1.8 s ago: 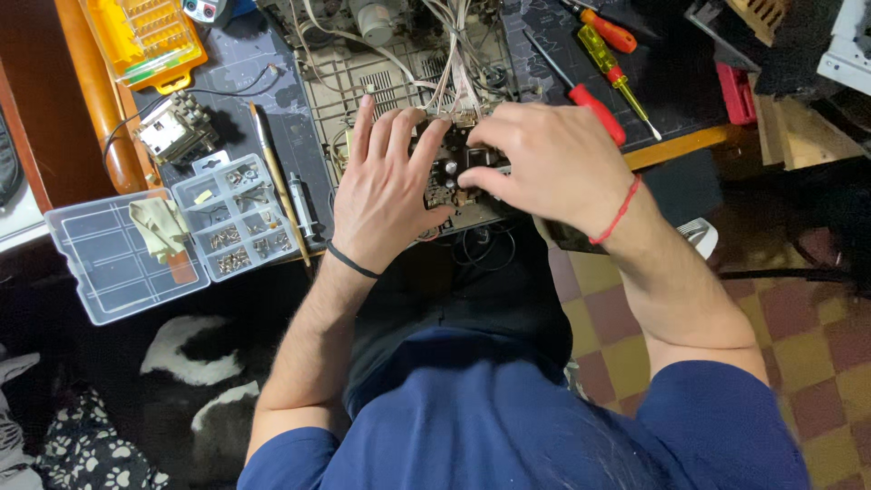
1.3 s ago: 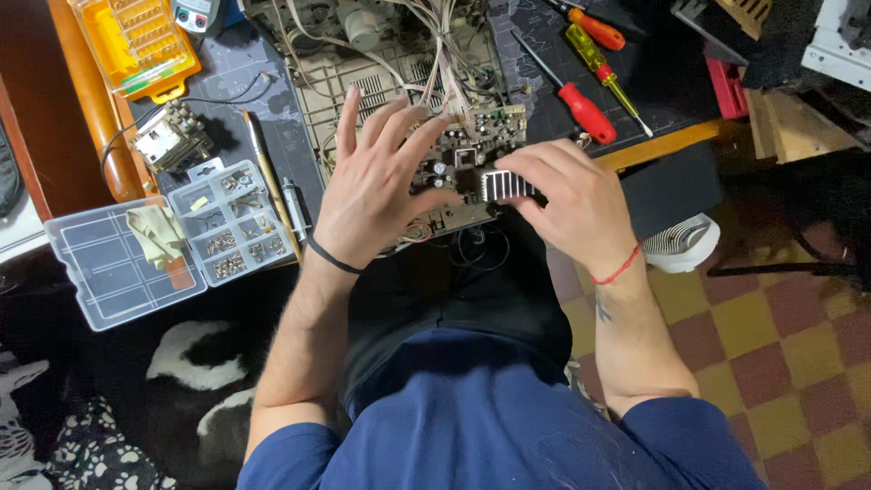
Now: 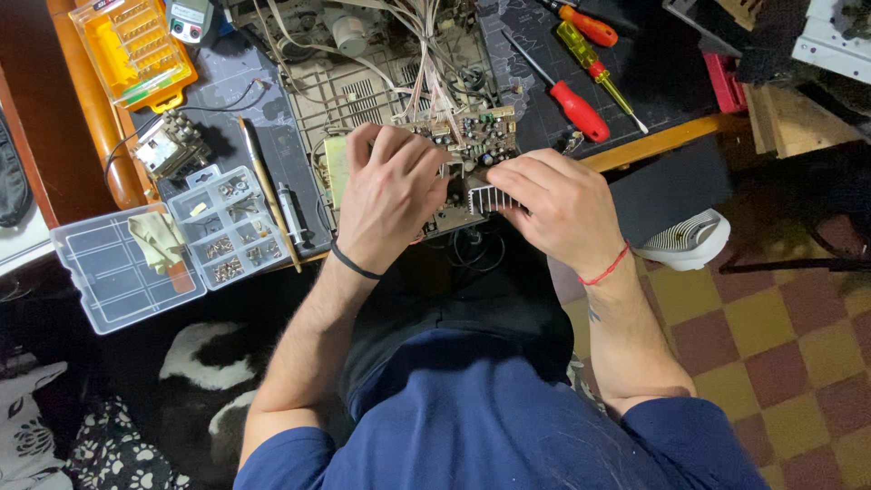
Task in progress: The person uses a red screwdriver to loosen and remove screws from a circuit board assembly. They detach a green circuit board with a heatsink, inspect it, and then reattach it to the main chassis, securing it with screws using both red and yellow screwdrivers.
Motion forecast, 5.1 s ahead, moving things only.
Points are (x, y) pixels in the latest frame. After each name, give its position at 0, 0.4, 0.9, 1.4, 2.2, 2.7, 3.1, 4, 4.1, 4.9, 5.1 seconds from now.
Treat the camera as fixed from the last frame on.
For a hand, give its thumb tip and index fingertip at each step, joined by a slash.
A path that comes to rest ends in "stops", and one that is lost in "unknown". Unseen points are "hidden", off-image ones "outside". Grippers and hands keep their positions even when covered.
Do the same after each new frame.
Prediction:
right hand: (490, 189)/(489, 177) (487, 189)/(489, 176) (487, 192)/(491, 177) (485, 196)/(491, 181) (489, 193)/(492, 182) (489, 194)/(493, 181) (490, 197)/(490, 183) (493, 188)/(498, 173) (495, 187)/(495, 172) (494, 187)/(492, 171) (492, 186)/(487, 157)

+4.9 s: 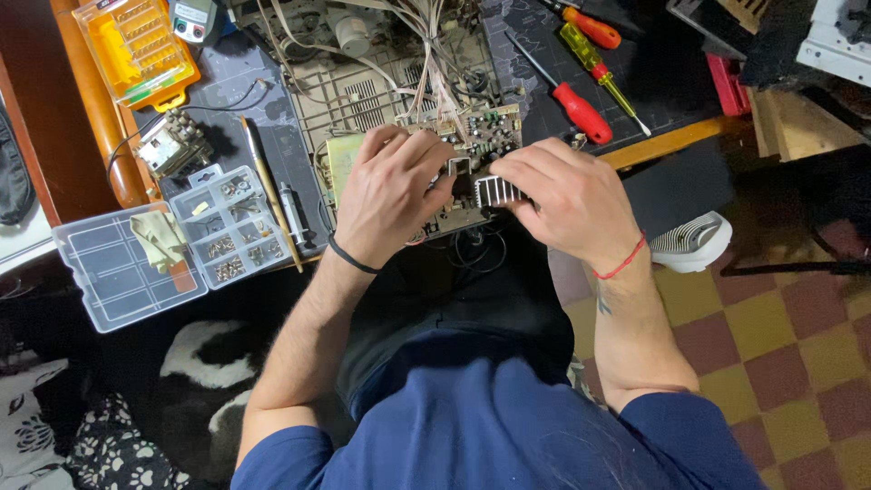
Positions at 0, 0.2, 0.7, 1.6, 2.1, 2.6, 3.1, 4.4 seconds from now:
left hand: (450, 175)/(447, 161) (448, 176)/(446, 154) (441, 192)/(409, 122) (448, 211)/(421, 114) (450, 251)/(428, 110) (449, 231)/(424, 116) (450, 235)/(425, 120) (456, 143)/(449, 154)
right hand: (498, 187)/(496, 172) (496, 186)/(492, 158) (491, 194)/(484, 176) (520, 158)/(501, 150) (509, 170)/(511, 120) (522, 150)/(515, 112) (531, 134)/(522, 102) (502, 198)/(497, 157)

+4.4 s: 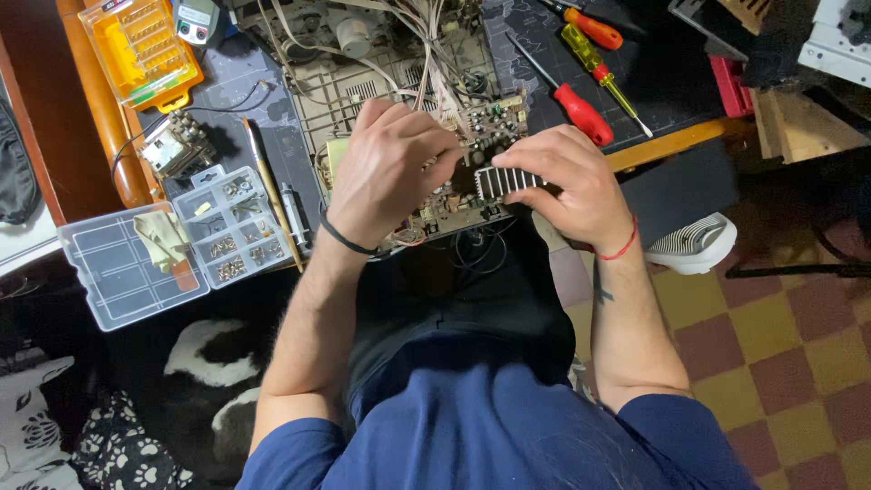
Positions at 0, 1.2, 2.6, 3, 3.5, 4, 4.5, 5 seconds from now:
left hand: (455, 145)/(449, 155) (454, 153)/(446, 164) (442, 180)/(442, 160) (440, 173)/(436, 172) stops
right hand: (501, 199)/(496, 158) (489, 208)/(485, 183) (490, 210)/(486, 187) (490, 210)/(489, 185) (492, 208)/(488, 185) (492, 209)/(488, 184) (492, 204)/(489, 179) (496, 203)/(494, 179)

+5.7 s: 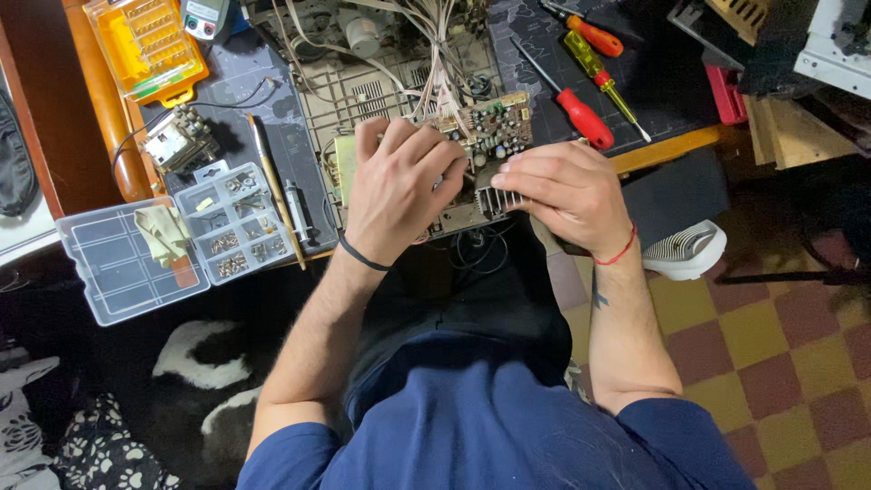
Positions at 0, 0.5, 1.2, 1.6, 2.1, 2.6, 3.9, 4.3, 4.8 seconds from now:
circuit board with heatsink: (474, 152) (473, 153) (474, 151) (465, 150) (467, 143) (472, 137) (472, 132) (479, 132) (486, 121)
left hand: (458, 151)/(449, 161) (459, 154)/(449, 164) (455, 160)/(450, 171) (452, 147)/(432, 110) (435, 138)/(431, 85) (430, 128)/(446, 74) (444, 118)/(451, 95) (475, 144)/(459, 111) (481, 151)/(468, 104)
right hand: (502, 201)/(496, 183) (496, 203)/(488, 182) (500, 204)/(489, 194) (510, 202)/(496, 196) (505, 192)/(475, 190) (524, 179)/(502, 180) (512, 183)/(508, 180) (518, 206)/(517, 177) (645, 123)/(638, 120)

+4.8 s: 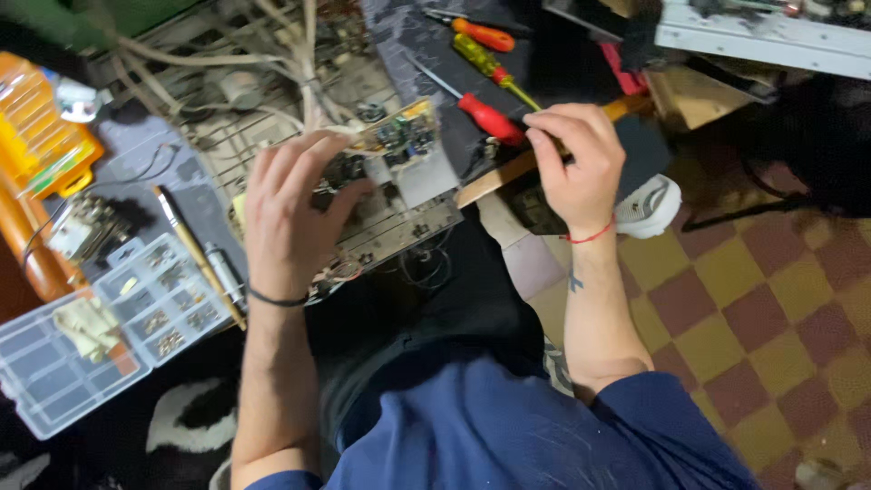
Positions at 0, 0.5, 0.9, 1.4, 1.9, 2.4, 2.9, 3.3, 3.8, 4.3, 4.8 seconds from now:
yellow screwdriver: (499, 75) (500, 79) (504, 71) (481, 145) (461, 149) (465, 131) (473, 156) (475, 138) (478, 160) (470, 140) (455, 145)
left hand: (381, 185)/(353, 143) (371, 178)/(345, 143) (374, 189)/(347, 134) (378, 189)/(342, 137) (373, 179)/(358, 157) (374, 178)/(358, 160) stops
right hand: (538, 121)/(531, 120) (518, 88)/(516, 70) (506, 91)/(511, 72) (455, 147)/(466, 132) (432, 145)/(454, 138) (416, 136)/(408, 140) (422, 150)/(426, 143) (424, 139)/(425, 138) (427, 154)/(432, 149) (419, 142)/(417, 145) (409, 144)/(404, 140)

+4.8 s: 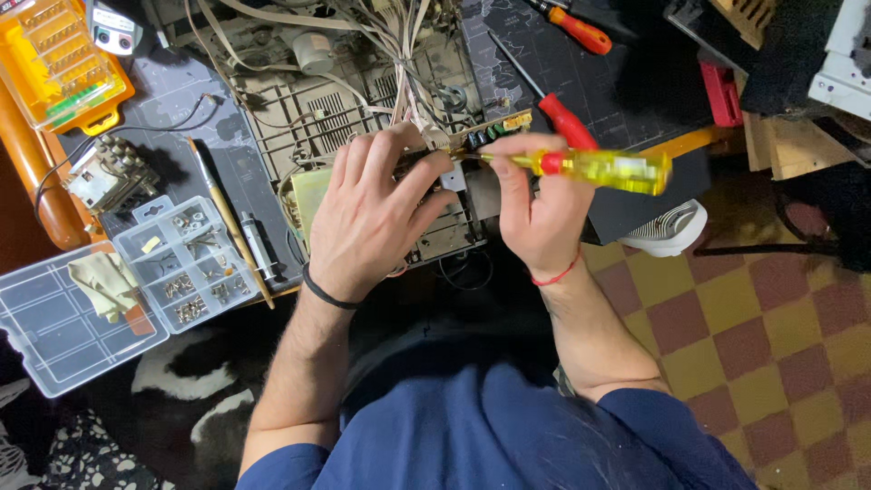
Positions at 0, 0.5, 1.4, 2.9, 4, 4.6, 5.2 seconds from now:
yellow screwdriver: (555, 163) (505, 124) (484, 60) (521, 98) (507, 102) (505, 98) (492, 89)
right hand: (508, 156)/(495, 145) (481, 134)/(487, 136) (459, 107)/(473, 111) (476, 132)/(482, 136) (471, 128)/(480, 134) (467, 126)/(475, 131) (459, 119)/(474, 120)

